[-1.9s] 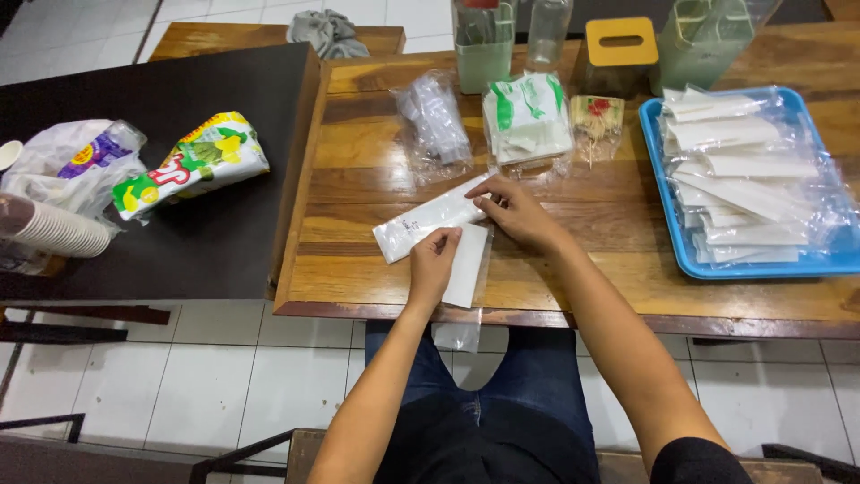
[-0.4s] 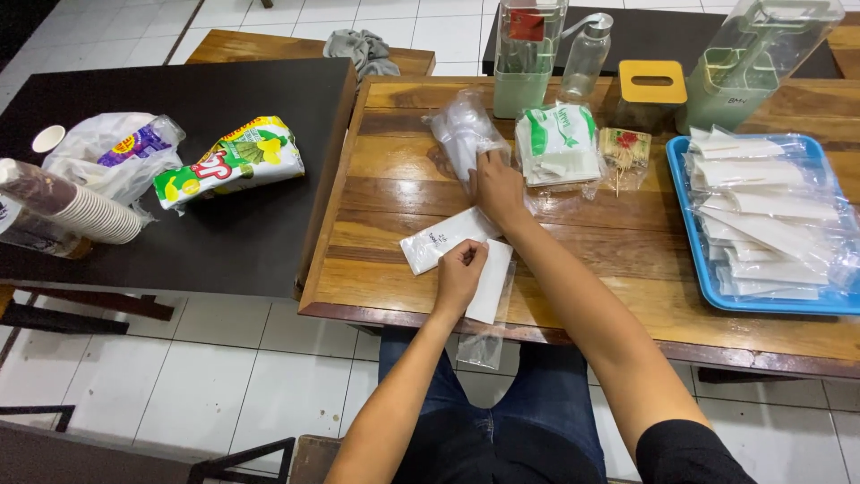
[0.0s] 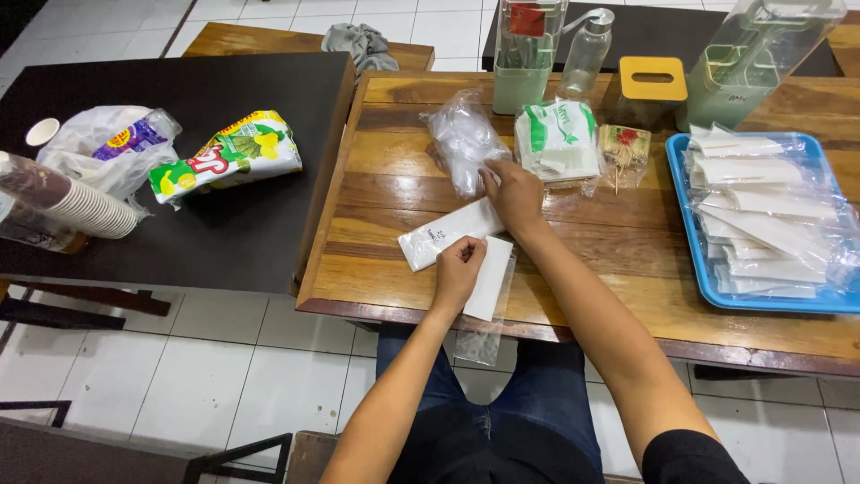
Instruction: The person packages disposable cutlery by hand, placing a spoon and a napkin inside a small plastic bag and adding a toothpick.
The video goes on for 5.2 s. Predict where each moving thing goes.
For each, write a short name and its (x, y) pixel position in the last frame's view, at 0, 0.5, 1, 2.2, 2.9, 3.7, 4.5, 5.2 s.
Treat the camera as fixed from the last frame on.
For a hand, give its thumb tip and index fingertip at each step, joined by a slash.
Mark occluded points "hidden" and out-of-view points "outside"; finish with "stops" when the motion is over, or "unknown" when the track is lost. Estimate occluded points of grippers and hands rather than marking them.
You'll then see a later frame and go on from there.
clear plastic spoon: (473, 169) (500, 174) (526, 177) (522, 182) (520, 190) (527, 195) (547, 185) (537, 202)
right hand: (485, 172)/(485, 163) (511, 167)/(513, 161) (549, 160)/(547, 166) (541, 177)/(545, 175) (536, 196)/(537, 191) (539, 207)/(535, 192) (566, 168)/(570, 155) (554, 175)/(546, 173)

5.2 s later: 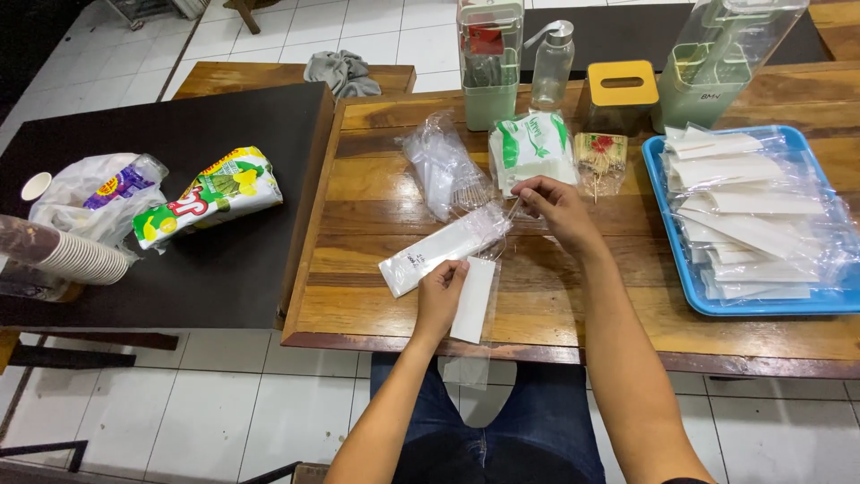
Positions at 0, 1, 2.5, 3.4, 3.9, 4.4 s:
clear plastic bag with folded napkin: (473, 309) (474, 308) (470, 305) (466, 287) (467, 276) (462, 277)
clear plastic spoon: (508, 219) (511, 218) (475, 251) (481, 237) (483, 232) (507, 212)
left hand: (466, 261)/(471, 271) (466, 264)/(472, 272) (460, 260)/(468, 268) (476, 289)/(478, 255) (474, 287)/(482, 259) (461, 295)/(489, 260)
right hand: (522, 192)/(514, 190) (530, 187)/(522, 185) (480, 252)/(476, 245) (484, 240)/(478, 228) (485, 225)/(481, 220) (543, 169)/(536, 176)

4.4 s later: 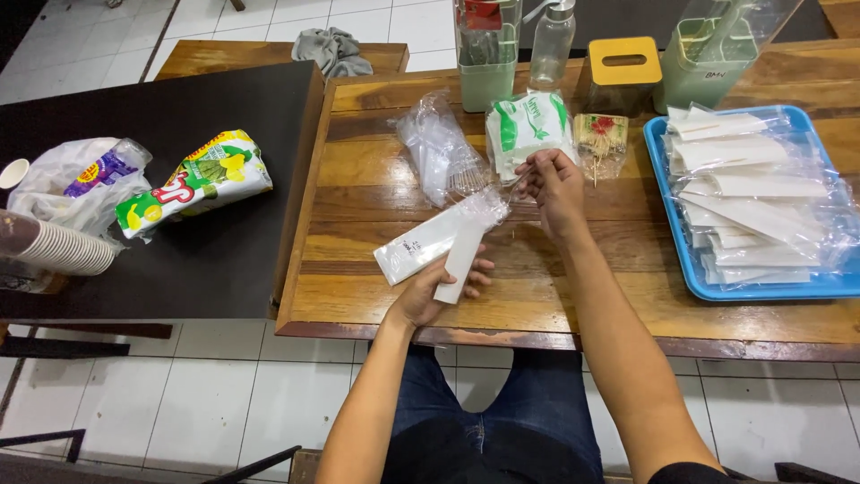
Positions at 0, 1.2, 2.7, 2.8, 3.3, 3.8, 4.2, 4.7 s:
clear plastic bag with folded napkin: (458, 265) (466, 274) (462, 275) (461, 275) (450, 292) (450, 293) (451, 293) (453, 279)
clear plastic spoon: (504, 198) (500, 204) (485, 214) (483, 216) (471, 228) (461, 249) hidden hidden
left hand: (457, 283)/(485, 247) (468, 261)/(489, 264) (468, 260)/(489, 262) (466, 262)/(485, 261) (460, 251)/(480, 249) (452, 247)/(475, 255) (452, 247)/(474, 251) (453, 242)/(471, 243)
right hand: (541, 152)/(533, 159) (520, 162)/(514, 169) (482, 199)/(492, 169) (479, 200)/(489, 173) (471, 215)/(470, 198) (462, 238)/(458, 238) (461, 249)/(456, 242) (580, 149)/(578, 158)

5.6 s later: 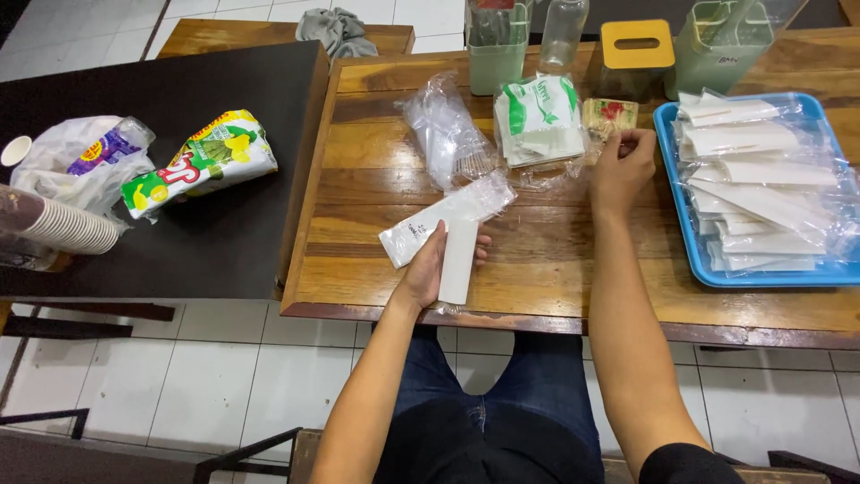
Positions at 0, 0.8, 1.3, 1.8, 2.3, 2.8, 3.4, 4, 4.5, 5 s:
clear plastic bag with folded napkin: (458, 265) (459, 266) (459, 266) (459, 266) (460, 266) (459, 266) (462, 248) (448, 235) (459, 219) (439, 212)
wooden toothpick: (611, 142) (484, 183) (469, 206) (476, 193) (465, 212) (458, 229) hidden hidden hidden hidden
left hand: (444, 218)/(484, 223) (450, 218)/(487, 230) (451, 218)/(487, 231) (453, 218)/(487, 232) (451, 218)/(487, 232) (450, 218)/(485, 232) (457, 220)/(489, 233) (428, 215)/(470, 219) (456, 230)/(456, 225) (433, 224)/(436, 217)
right hand: (617, 136)/(623, 136) (489, 172)/(496, 162) (472, 191)/(478, 182) (484, 177)/(490, 169) (466, 195)/(473, 185) (467, 198)/(461, 212) (470, 198)/(471, 193) (467, 197)/(462, 191) (466, 199)/(470, 197) (461, 214)/(460, 206)

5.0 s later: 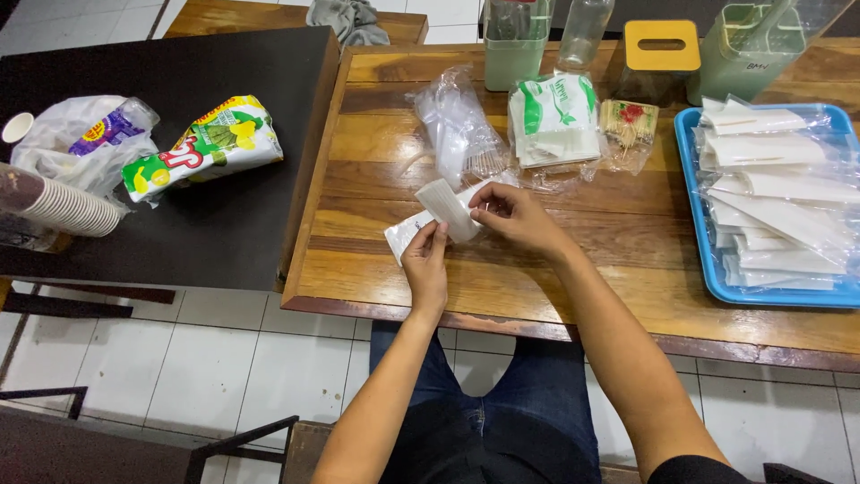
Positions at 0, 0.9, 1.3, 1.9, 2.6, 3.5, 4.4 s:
clear plastic bag with folded napkin: (449, 212) (478, 217) (478, 209) (759, 254) (837, 303) (808, 283) (806, 295)
left hand: (442, 224)/(445, 217) (480, 234)/(478, 230) (475, 230)/(474, 222) (489, 241)/(496, 241) (484, 246)/(495, 248) stops
right hand: (472, 215)/(471, 207) (479, 200)/(480, 193) (493, 230)/(489, 223) (725, 269)/(726, 272) (828, 313)/(822, 320) (794, 284)/(844, 296) (712, 251)/(715, 251)

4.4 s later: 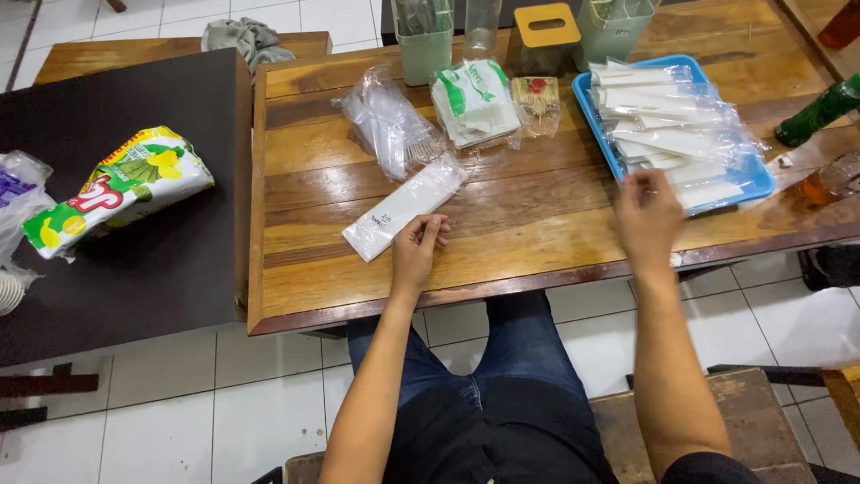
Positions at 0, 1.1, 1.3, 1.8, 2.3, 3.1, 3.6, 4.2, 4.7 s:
empty clear plastic bag: hidden (412, 203) (412, 203) (415, 204) (425, 204) (504, 182) (479, 185) (459, 206) (458, 200)
left hand: (437, 217)/(447, 219) (435, 219)/(446, 221) (436, 219)/(446, 220) (455, 209)/(461, 204) (469, 208)/(458, 175) (462, 199)/(454, 194) (474, 198)/(452, 164) (440, 182)/(445, 185) (440, 180)/(440, 182)
right hand: (628, 180)/(629, 179) (466, 183)/(476, 168) (457, 185)/(468, 180) (459, 181)/(466, 177) (474, 179)/(470, 167) (558, 158)/(545, 158) (484, 164)/(482, 172) (496, 162)/(504, 161) (488, 146)/(492, 132)

